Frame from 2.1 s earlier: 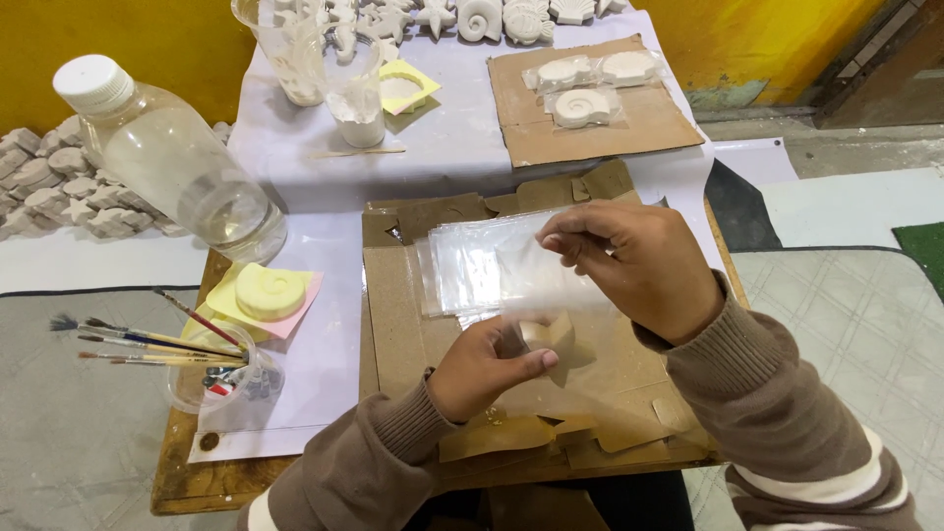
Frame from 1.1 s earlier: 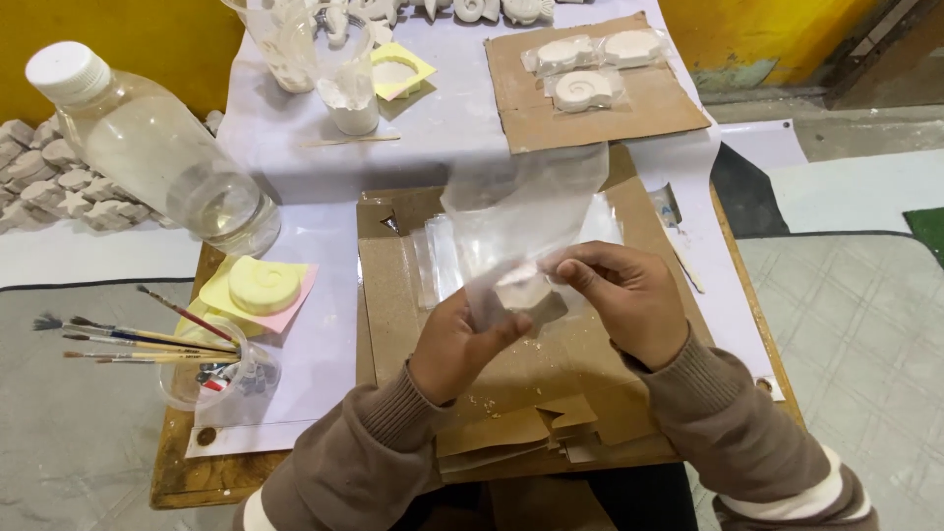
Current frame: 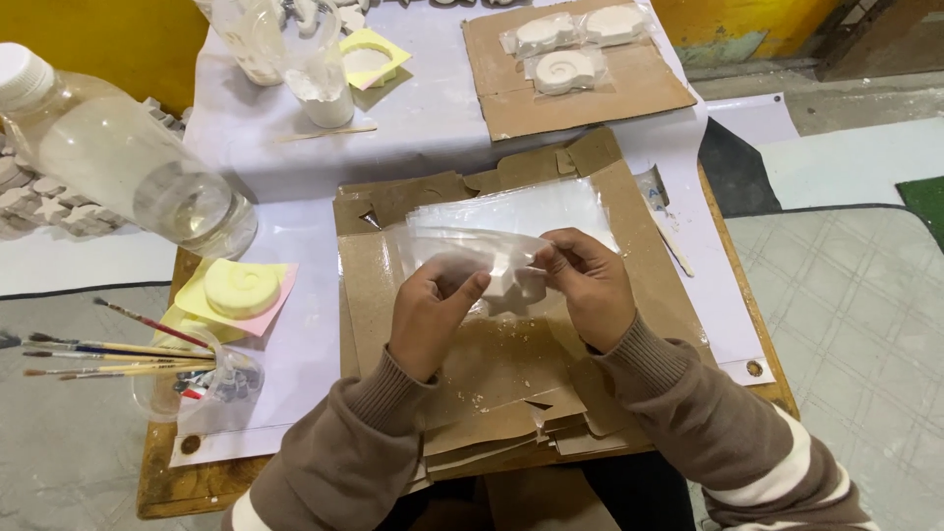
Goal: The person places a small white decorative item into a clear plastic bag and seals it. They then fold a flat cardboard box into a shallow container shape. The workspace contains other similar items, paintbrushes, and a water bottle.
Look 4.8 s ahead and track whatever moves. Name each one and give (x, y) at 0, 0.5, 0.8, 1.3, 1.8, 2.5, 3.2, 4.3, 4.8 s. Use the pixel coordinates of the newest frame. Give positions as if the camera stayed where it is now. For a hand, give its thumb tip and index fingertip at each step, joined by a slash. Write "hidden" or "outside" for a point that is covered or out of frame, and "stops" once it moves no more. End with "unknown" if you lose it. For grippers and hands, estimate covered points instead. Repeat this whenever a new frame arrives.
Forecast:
white plaster star: (510, 282) (496, 288) (487, 296) (464, 298) (455, 294) (478, 295) (475, 299) (486, 286) (489, 284)
clear plastic bag: (487, 263) (535, 259) (533, 244) (493, 244) (474, 233) (516, 251) (515, 246) (498, 278) (499, 278)
left hand: (490, 276)/(478, 267) (473, 270)/(480, 267) (483, 287)/(490, 283) (428, 259)/(452, 268) (419, 248)/(438, 268) (470, 267)/(484, 267) (455, 264)/(469, 263) (452, 259)/(457, 257) (451, 257)/(457, 255)
right hand: (547, 246)/(535, 249) (517, 252)/(507, 260) (510, 272)/(503, 231) (510, 276)/(520, 232) (491, 290)/(490, 268) (566, 239)/(550, 231) (533, 278)/(607, 179) (542, 250)/(541, 251) (545, 249)/(552, 228)

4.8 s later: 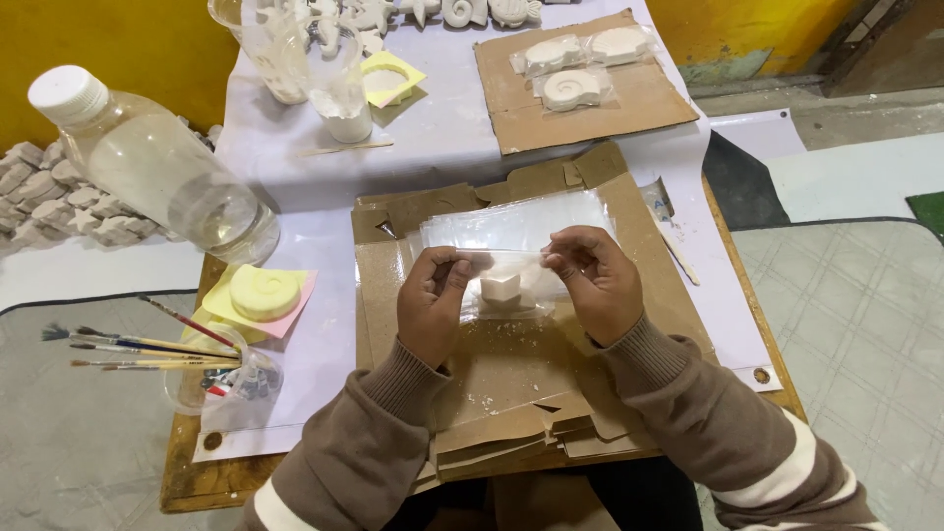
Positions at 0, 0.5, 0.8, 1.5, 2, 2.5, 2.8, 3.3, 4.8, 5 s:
left hand: (463, 261)/(470, 260) (470, 266)/(464, 260) (473, 263)/(475, 263) (477, 263)/(473, 259) (484, 272)/(472, 257) (462, 264)/(474, 266) (465, 266)/(473, 267) (482, 274)/(446, 242) (460, 271)/(478, 264) (458, 285)/(481, 279)
right hand: (553, 255)/(560, 234) (544, 259)/(551, 236) (550, 262)/(560, 240) (533, 280)/(553, 205) (541, 268)/(547, 215) (562, 251)/(544, 226) (561, 248)/(545, 234) (571, 238)/(548, 244) (545, 272)/(535, 263) (547, 270)/(541, 269)

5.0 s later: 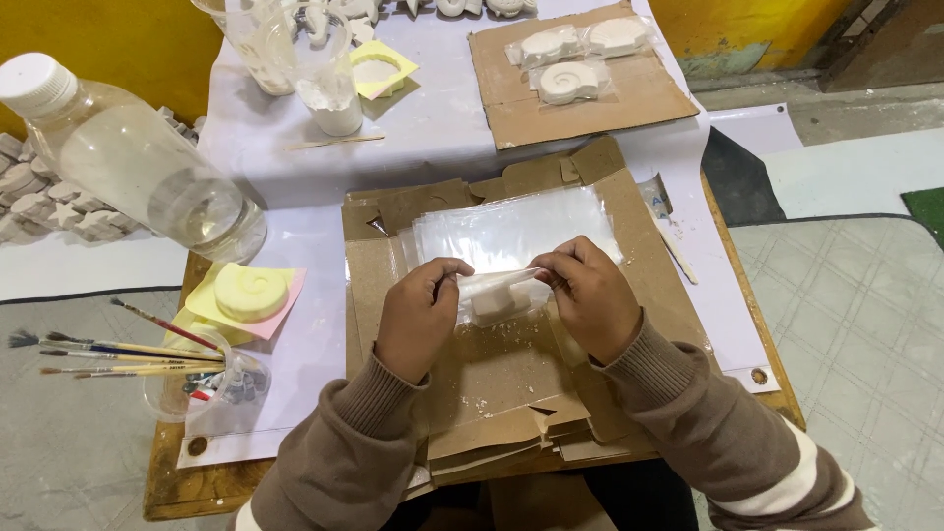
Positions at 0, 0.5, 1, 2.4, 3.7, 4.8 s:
white plaster star: (493, 298) (505, 301) (503, 306) (503, 316) (487, 308) (635, 69)
clear plastic bag: (500, 295) (508, 300) (502, 301) (506, 313) (502, 310) (638, 69)
left hand: (448, 286)/(472, 279) (483, 291)/(487, 285) (492, 299)/(489, 271) (483, 287)/(484, 262) (506, 333)/(481, 293) (431, 249)/(425, 247)
right hand: (540, 270)/(534, 268) (532, 267)/(531, 272) (530, 265)/(521, 267) (521, 292)/(507, 272) (515, 319)/(508, 285) (643, 59)/(665, 63)

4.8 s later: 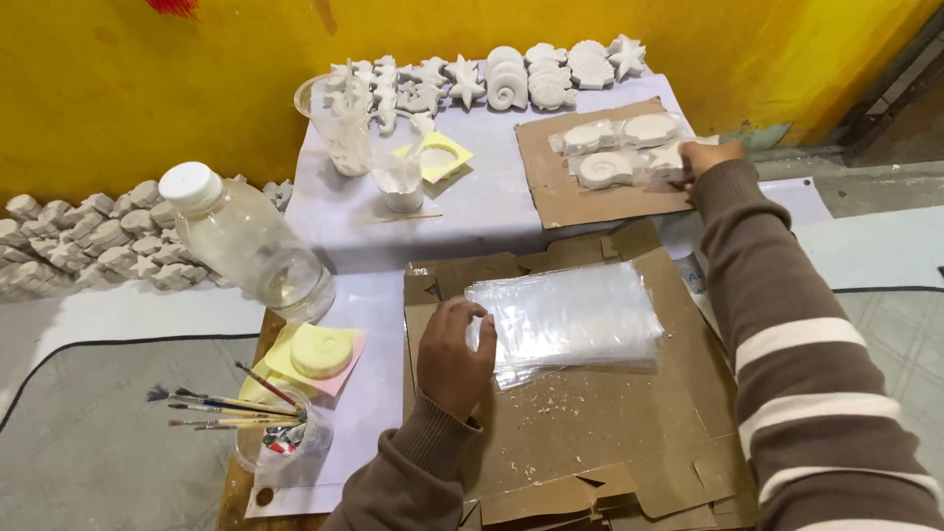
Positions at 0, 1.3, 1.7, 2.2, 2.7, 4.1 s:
stack of clear plastic bags: (563, 317) (553, 322) (588, 291) (527, 154) (521, 181) (521, 181)
left hand: (489, 317)/(483, 315) (516, 326)/(506, 309) (492, 345)/(493, 303) (487, 339)/(492, 302) (451, 311)/(439, 280) (428, 330)/(413, 321)
right hand: (678, 153)/(698, 155) (573, 315)/(566, 286) (607, 264)/(604, 242) (537, 173)/(558, 162) (646, 280)/(652, 255) (686, 340)/(699, 325)

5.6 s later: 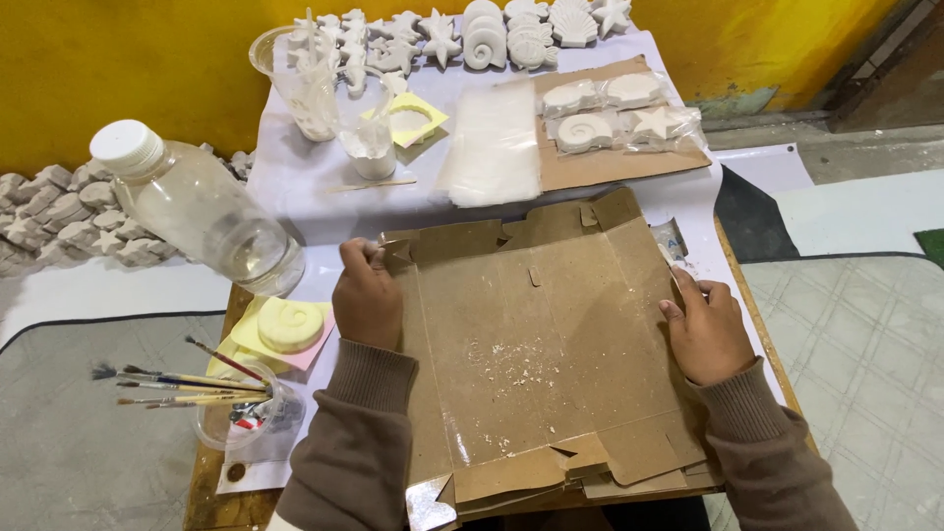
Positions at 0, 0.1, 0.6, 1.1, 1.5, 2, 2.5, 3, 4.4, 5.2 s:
brown foldable cardboard box: (534, 342) (537, 340) (543, 344) (531, 341) (533, 346) (546, 339) (560, 380) (827, 260) (879, 211) (639, 239)
left hand: (376, 250)/(372, 254) (368, 243)/(363, 250) (427, 359)/(389, 307) (392, 359)/(374, 316) (399, 363)/(371, 321) (389, 385)/(398, 348) (386, 430)/(405, 445) (622, 320)/(648, 205) (676, 313)/(714, 234) (442, 327)/(393, 253)
right hand: (667, 300)/(676, 272) (669, 299)/(679, 273) (670, 300)/(676, 280) (655, 304)/(656, 294) (650, 316)/(668, 324) (676, 302)/(668, 283) (724, 396)/(693, 367) (905, 316)/(919, 295) (828, 343)/(905, 333) (832, 304)/(871, 245)

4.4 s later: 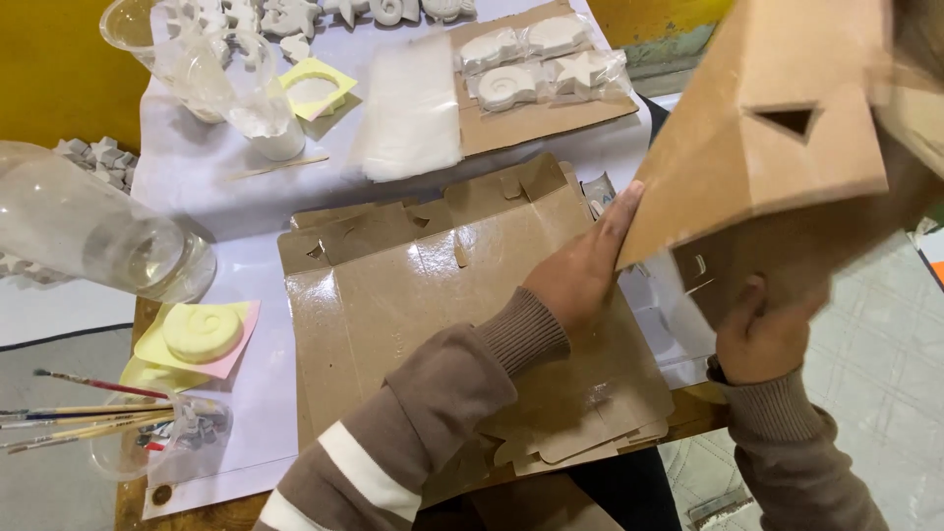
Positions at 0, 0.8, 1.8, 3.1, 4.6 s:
brown foldable cardboard box: (789, 148) (536, 197) (506, 200) (535, 250) (444, 268)
left hand: (606, 275)/(634, 188) (347, 321)/(279, 244) (463, 517)/(452, 498) (369, 455)/(396, 447) (338, 445)/(273, 411)
right hand: (758, 287)/(828, 270) (753, 250)/(788, 184) (638, 40)/outside (627, 158)/(601, 130) (480, 398)/(475, 389)

